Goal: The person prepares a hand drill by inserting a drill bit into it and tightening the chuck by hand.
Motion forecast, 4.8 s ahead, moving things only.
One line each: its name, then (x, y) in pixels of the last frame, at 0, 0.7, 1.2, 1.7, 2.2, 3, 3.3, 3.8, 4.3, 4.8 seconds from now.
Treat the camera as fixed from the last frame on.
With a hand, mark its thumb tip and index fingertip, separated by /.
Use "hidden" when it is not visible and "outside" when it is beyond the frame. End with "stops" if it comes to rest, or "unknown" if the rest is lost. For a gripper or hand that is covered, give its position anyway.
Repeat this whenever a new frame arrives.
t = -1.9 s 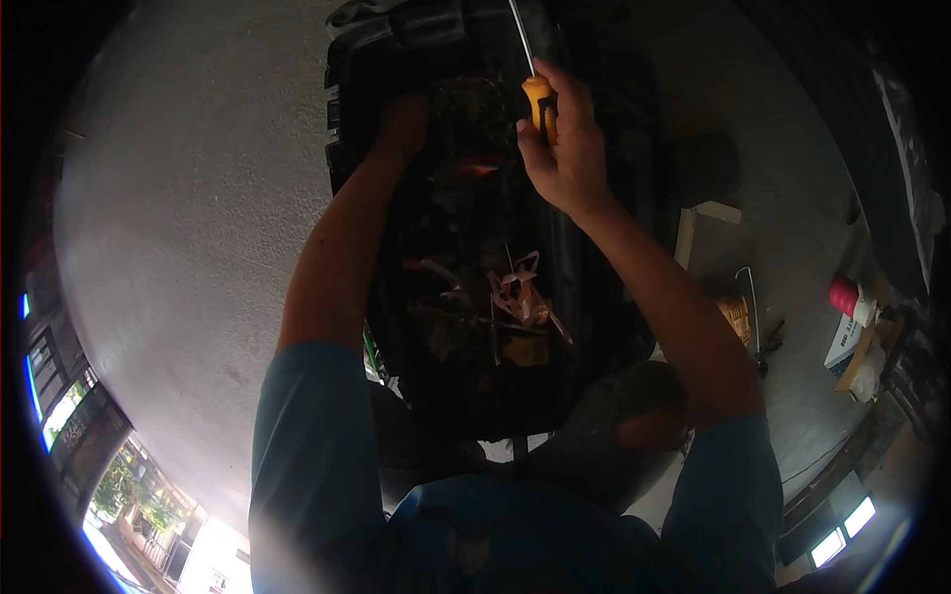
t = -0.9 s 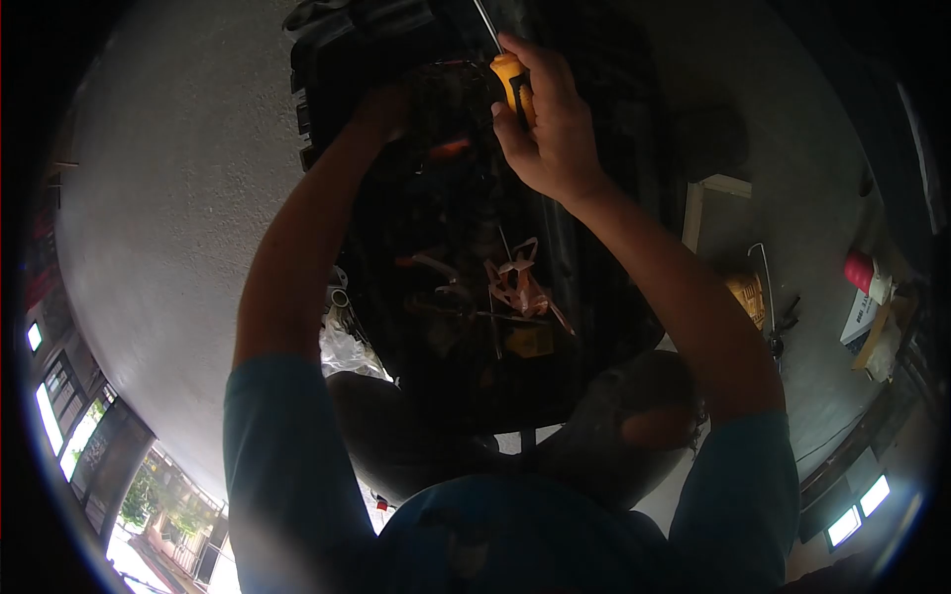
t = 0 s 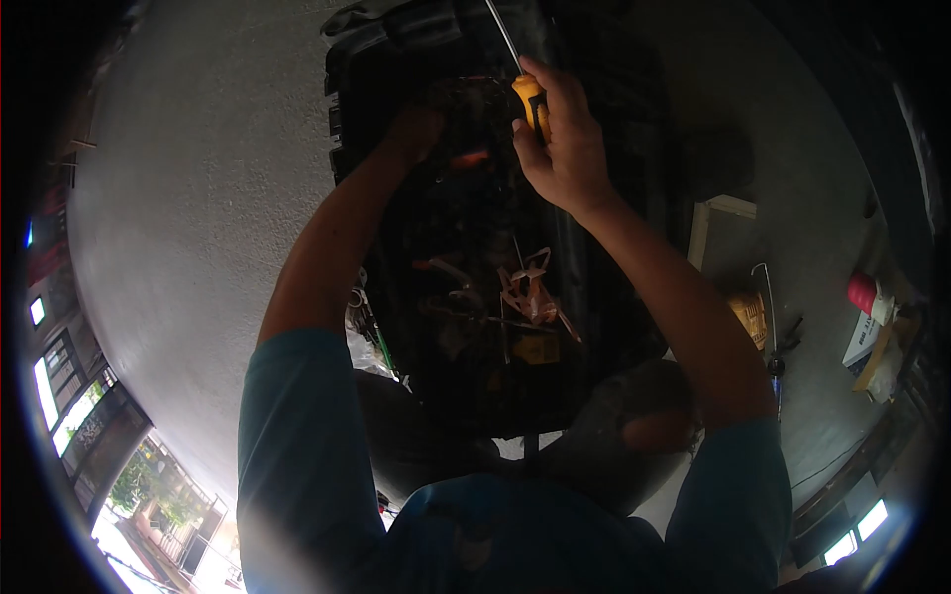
yellow and black screwdriver: (526, 86) (528, 87) (525, 88) (518, 91) (512, 96) (524, 112) (528, 116) (526, 116) (520, 107) (522, 117)
orange and black tape measure: (470, 159) (470, 159) (470, 159) (457, 133) (406, 181) stops
left hand: (439, 119)/(447, 109) (459, 104)/(472, 102) (455, 128)/(459, 107) (432, 128)/(436, 88) (446, 163)/(451, 141) (457, 172)/(487, 144) (450, 106)/(454, 49) (439, 270)/(464, 208) (441, 257)/(468, 214) (470, 152)/(479, 117)

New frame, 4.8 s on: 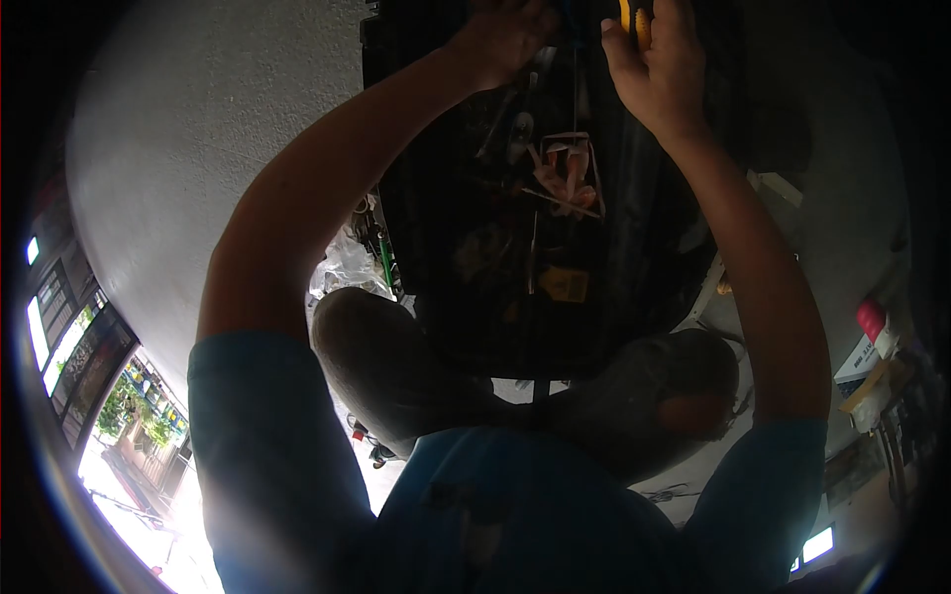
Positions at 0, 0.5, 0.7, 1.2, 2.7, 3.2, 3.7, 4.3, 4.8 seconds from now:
crumpled orange plastic wrapper: (566, 175) (566, 175) (566, 175) (566, 175) (566, 175) (510, 173) (499, 149) (185, 38) (250, 122)
left hand: (529, 51)/(549, 16) (487, 122)/(489, 113) (493, 103)/(496, 99) (489, 136)/(490, 134) (489, 81)/(494, 63) (497, 117)/(494, 102) (515, 133)/(510, 98) (162, 42)/(161, 32) (374, 137)/(395, 117)
right hand: (629, 18)/outside (609, 19)/outside (610, 20)/outside (616, 20)/outside (631, 24)/outside (625, 25)/outside stops

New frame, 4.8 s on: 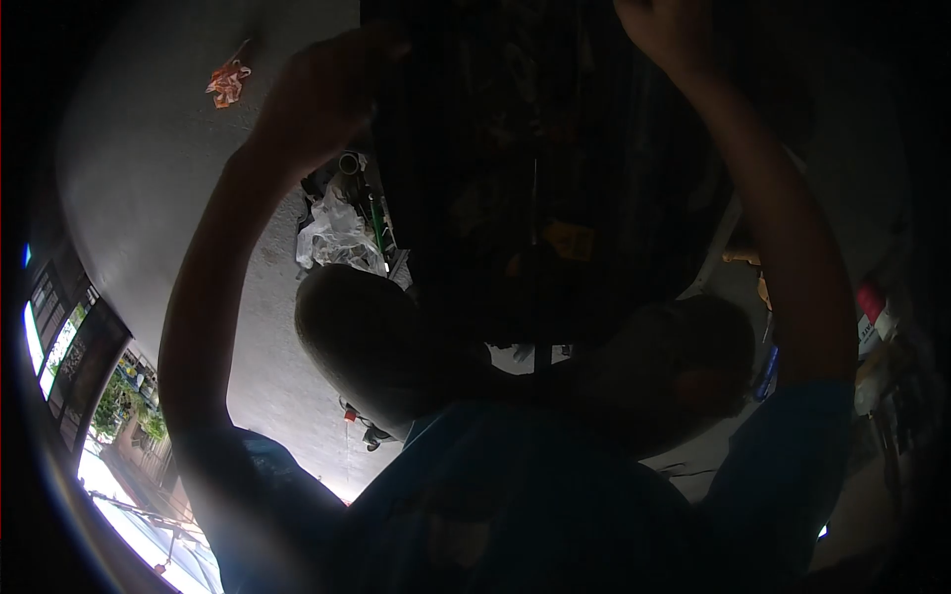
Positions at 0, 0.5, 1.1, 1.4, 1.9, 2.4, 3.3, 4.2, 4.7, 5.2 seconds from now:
pliers with pale handles: hidden hidden hidden hidden (522, 160) (519, 140) stops
left hand: (369, 68)/(393, 49) (501, 122)/(502, 98) (521, 104)/(517, 69) (514, 182)/(505, 157) (498, 229)/(489, 215) (499, 93)/(495, 86) (485, 124)/(481, 117) (482, 129)/(478, 119) (492, 133)/(490, 118) (471, 139)/(470, 122)

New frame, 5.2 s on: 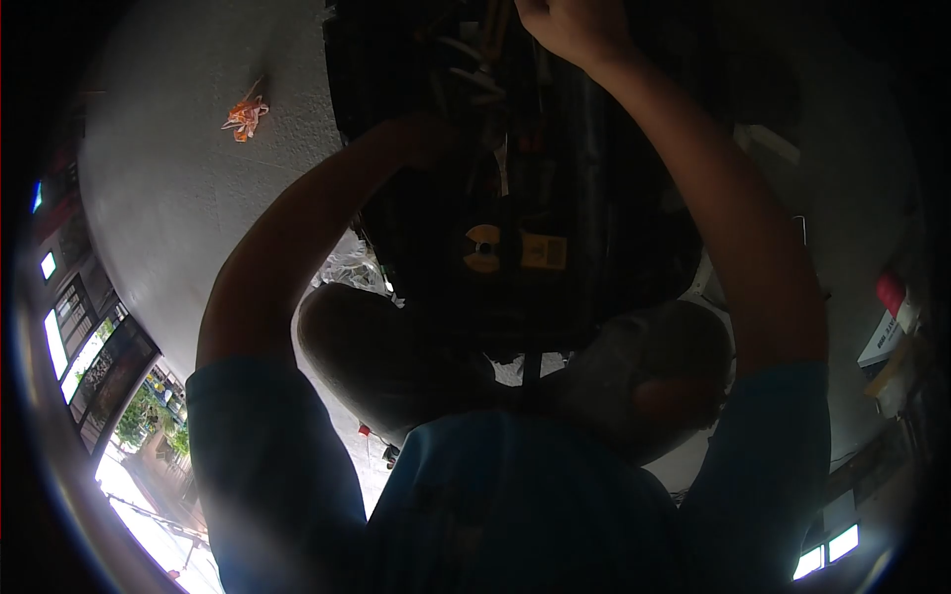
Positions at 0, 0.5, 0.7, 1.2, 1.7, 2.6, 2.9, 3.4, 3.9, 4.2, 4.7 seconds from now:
yellow and black screwdriver: hidden (485, 14) (448, 48) hidden hidden hidden hidden hidden hidden hidden hidden
thin silver drill bit: hidden (431, 120) (425, 125) (688, 513) outside outside outside hidden hidden hidden hidden
left hand: (445, 162)/(445, 147) (405, 139)/(412, 144) (401, 146)/(410, 154) (166, 327)/(284, 242) outside outside outside (720, 582)/(720, 578) (740, 571)/(743, 566) (729, 591)/(729, 589) (739, 565)/(741, 562)
right hand: outside (521, 33)/outside (451, 124)/(414, 79) (679, 527)/(680, 515) outside outside outside outside outside outside outside

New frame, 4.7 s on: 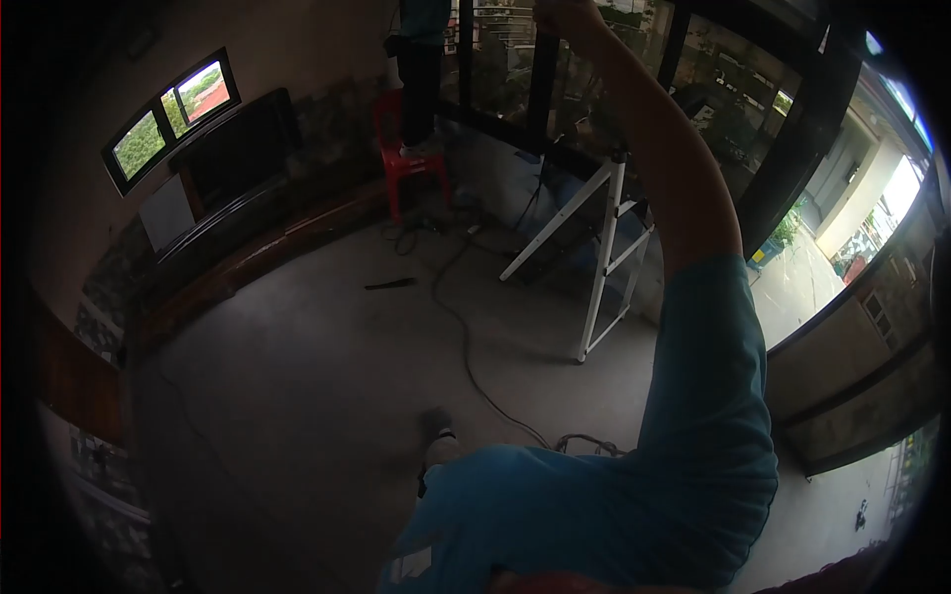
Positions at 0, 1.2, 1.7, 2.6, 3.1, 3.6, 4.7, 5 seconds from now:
thin silver drill bit: hidden hidden (478, 23) (488, 75) hidden hidden (571, 120) (565, 176)
left hand: (412, 551)/(410, 554) (404, 248)/(400, 254) (440, 163)/(437, 168) (440, 170)/(433, 177) (496, 150)/(501, 154) (520, 176)/(524, 179) (438, 173)/(434, 171) (455, 173)/(451, 171)
right hand: (538, 8)/(535, 6) (487, 13)/(488, 12) (481, 28)/(482, 26) (489, 79)/(490, 79) (497, 150)/(497, 152) (560, 144)/(566, 143) (575, 119)/(577, 121) (558, 175)/(557, 177)

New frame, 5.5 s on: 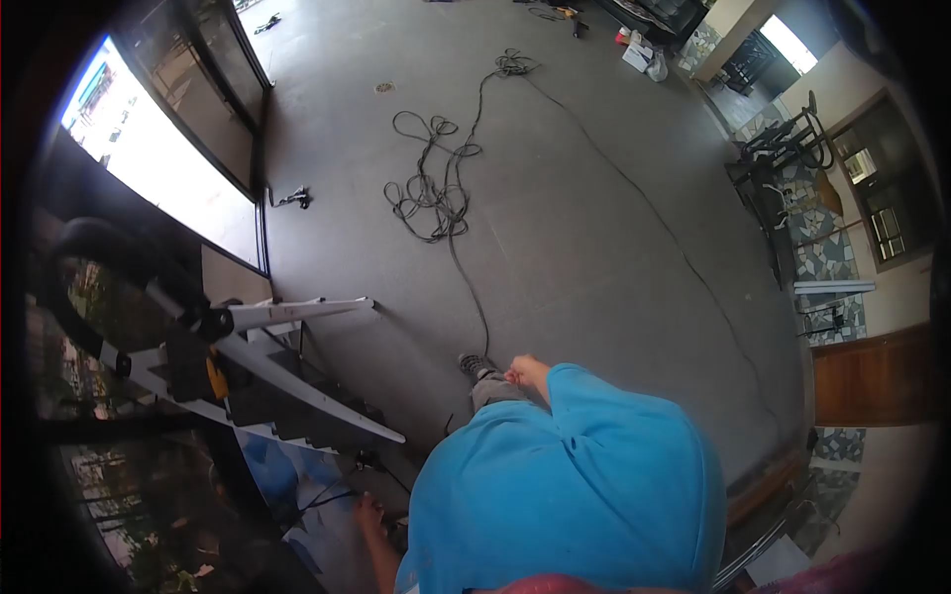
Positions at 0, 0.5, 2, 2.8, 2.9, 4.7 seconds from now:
left hand: (369, 491)/(372, 497) (406, 408)/(405, 410) (429, 454)/(426, 459) (428, 539)/(434, 540) (450, 566)/(456, 565) unknown
right hand: (510, 360)/(506, 361) (567, 74)/(564, 77) (524, 288)/(523, 290) (95, 260)/(86, 235) (72, 300)/(59, 276) unknown

